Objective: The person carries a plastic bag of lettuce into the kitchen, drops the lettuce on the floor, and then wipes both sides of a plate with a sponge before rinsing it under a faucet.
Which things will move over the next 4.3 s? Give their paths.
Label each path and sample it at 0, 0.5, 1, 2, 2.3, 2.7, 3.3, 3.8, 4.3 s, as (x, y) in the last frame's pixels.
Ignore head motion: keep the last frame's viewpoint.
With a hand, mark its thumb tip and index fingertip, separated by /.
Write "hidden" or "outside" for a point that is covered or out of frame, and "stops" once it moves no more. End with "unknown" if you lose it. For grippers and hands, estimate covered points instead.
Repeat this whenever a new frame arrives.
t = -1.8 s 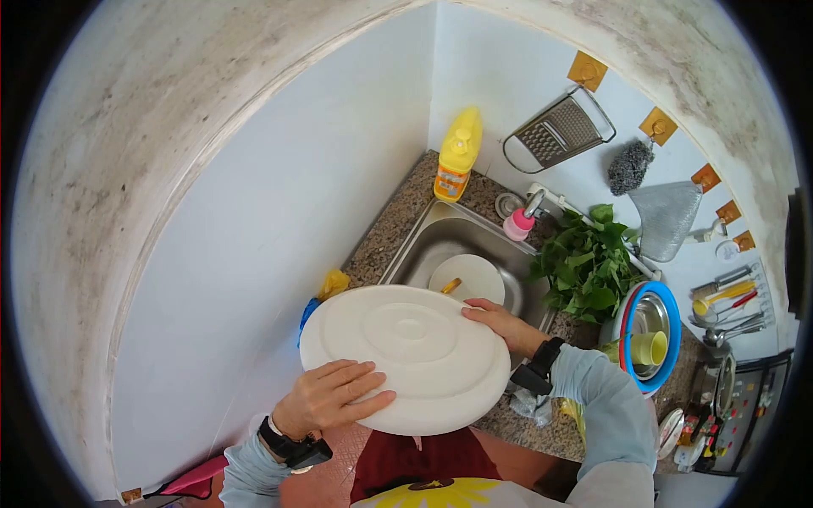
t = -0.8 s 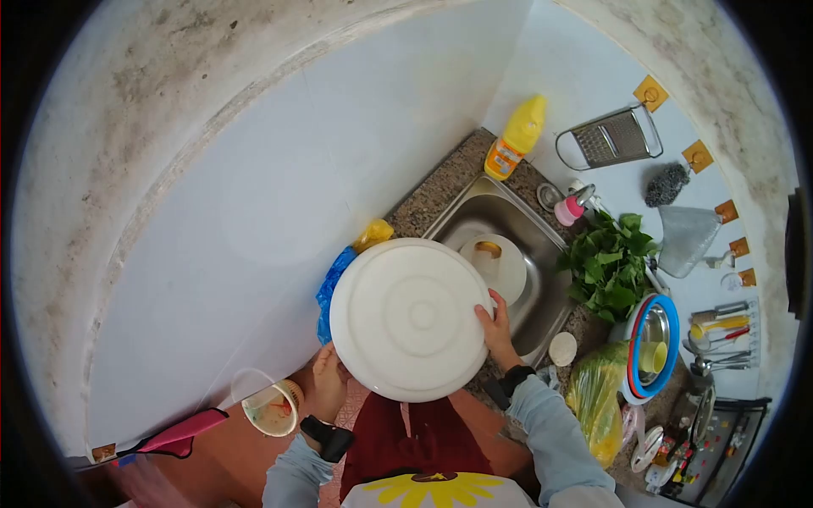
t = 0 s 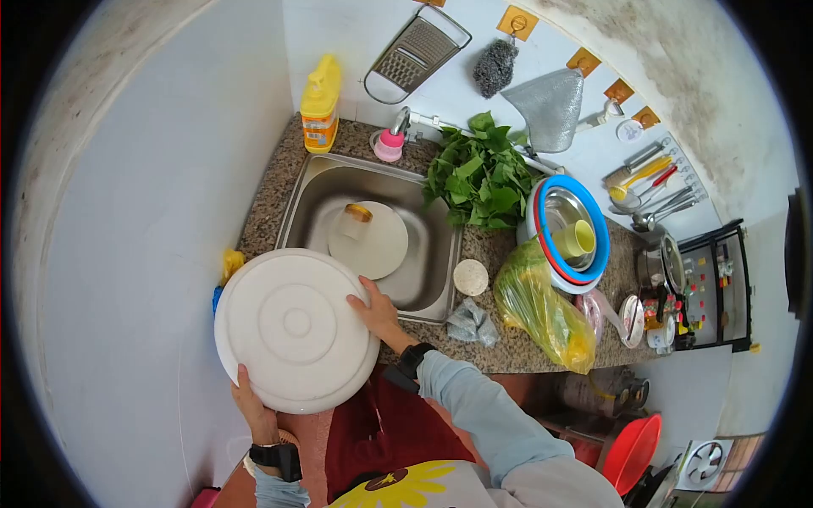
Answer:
large round white tray: (297, 330) (291, 318) (295, 308) (291, 313) (291, 285) (278, 282) (278, 311) (280, 329) (293, 337)
gray dishcloth: (473, 324) (462, 319) (198, 314) hidden hidden (334, 180) (194, 259) (327, 245) (362, 291)
left hand: (240, 366)/(243, 355) (242, 358)/(233, 349) (267, 350)/(251, 344) (265, 365)/(248, 361) (271, 358)/(244, 351) (254, 343)/(226, 338) (243, 323)/(212, 316) (230, 356)/(216, 357) (247, 370)/(239, 366)
right hand: (351, 299)/(363, 279) (459, 329)/(460, 313) (231, 333)/(216, 321) (373, 248)/(360, 253) (373, 209)/(359, 215) (341, 178)/(336, 189) (216, 273)/(210, 257) (335, 255)/(332, 244) (367, 307)/(364, 294)

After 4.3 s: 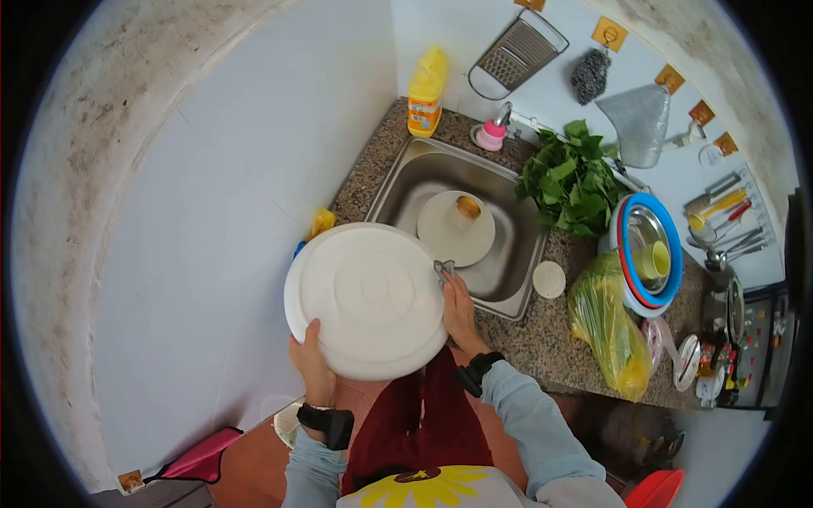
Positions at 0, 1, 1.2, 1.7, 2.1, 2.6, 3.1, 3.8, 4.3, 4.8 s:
large round white tray: (368, 300) (389, 302) (395, 311) (391, 310) (390, 309) (388, 308) (386, 308) (392, 307) stops
gray dishcloth: (445, 269) (455, 313) (454, 332) (432, 252) (386, 251) (416, 330) (387, 310) (518, 287) (476, 275) (476, 275)
left hand: (315, 321)/(307, 317) (333, 322)/(328, 314) (341, 334)/(337, 325) (344, 341)/(338, 333) (342, 343)/(337, 336) stops
right hand: (447, 286)/(446, 274) (459, 345)/(464, 322) (455, 345)/(471, 326) (433, 267)/(437, 246) (390, 273)/(378, 252) (428, 356)/(403, 342) (392, 334)/(375, 323) (525, 271)/(520, 264) (525, 157)/(528, 148) (495, 155)/(491, 151)

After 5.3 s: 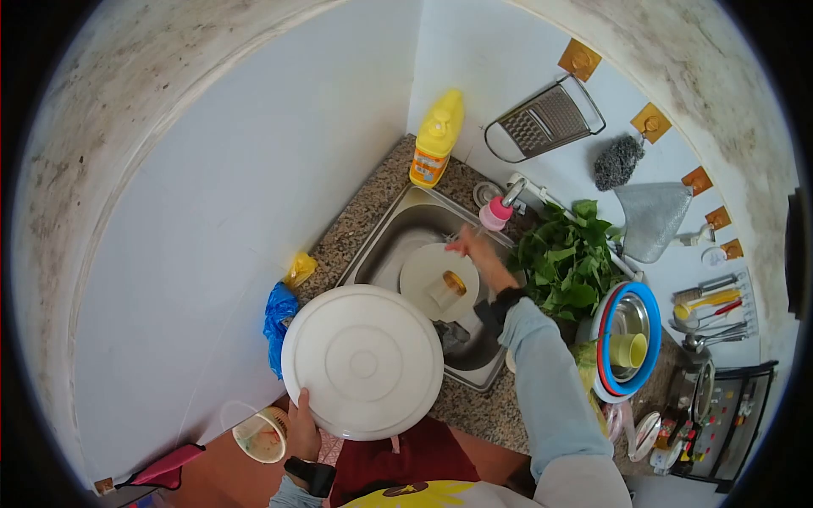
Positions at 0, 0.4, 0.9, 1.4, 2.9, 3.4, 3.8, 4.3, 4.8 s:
large round white tray: (362, 362) (364, 362) (433, 294) (470, 285) (459, 266) (423, 255) (399, 254) (416, 290) (465, 311)
left hand: (303, 392)/(305, 382) (304, 386)/(304, 376) (349, 300)/(365, 298) (390, 287)/(403, 286) (378, 279)/(392, 272) (331, 242)/(346, 248) (305, 242)/(320, 246) (321, 272)/(336, 275) (378, 290)/(396, 296)
right hand: (459, 233)/(453, 247) (407, 315)/(412, 304) (506, 244)/(497, 254) (542, 242)/(532, 254) (530, 227)/(520, 230) (500, 233)/(492, 235) (480, 234)/(470, 237) (491, 255)/(482, 267) (540, 277)/(533, 285)

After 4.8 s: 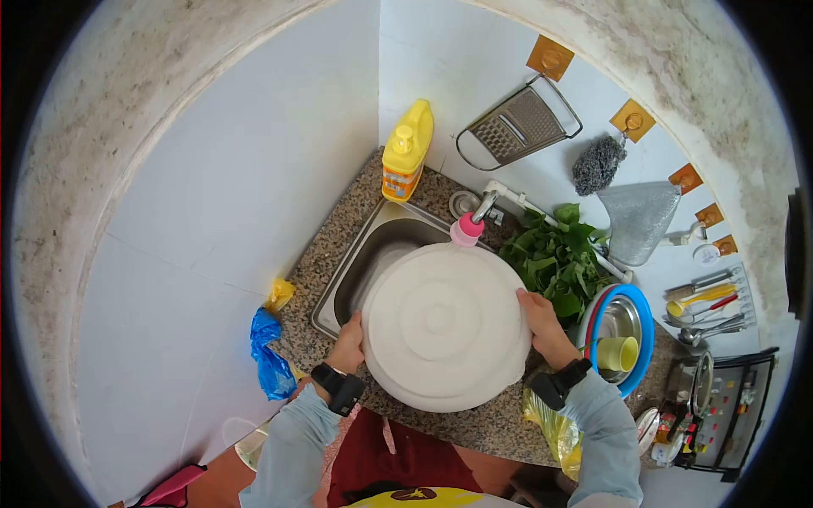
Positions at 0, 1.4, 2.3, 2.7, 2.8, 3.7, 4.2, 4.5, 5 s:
large round white tray: (445, 326) (382, 338) (429, 293) (433, 293) (434, 293) (430, 302) (411, 278) (404, 287) (429, 309)
left hand: (358, 309)/(377, 314) (348, 380)/(349, 366) (344, 304)/(363, 296) (364, 307)/(377, 307) (365, 306)/(377, 306) (362, 313)/(375, 312) (348, 303)/(360, 298) (341, 308)/(353, 303) (368, 329)/(377, 326)
right hand: (519, 289)/(514, 297) (460, 276)/(432, 294) (502, 292)/(503, 289) (501, 297)/(512, 280) (500, 306)/(511, 279) (462, 292)/(462, 258) (392, 372)/(386, 345) (461, 318)/(462, 290) (387, 320)/(372, 286)

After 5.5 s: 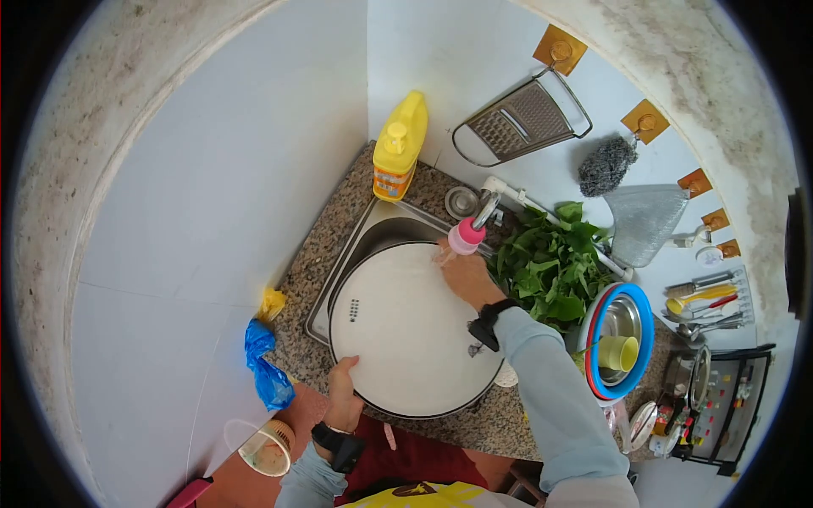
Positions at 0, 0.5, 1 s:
large round white tray: (417, 330) (350, 306) (332, 286)
left hand: (356, 356)/(363, 351) (294, 348)/(292, 337) (275, 334)/(276, 324)
right hand: (438, 263)/(440, 251) (438, 246)/(429, 250) (443, 233)/(434, 237)

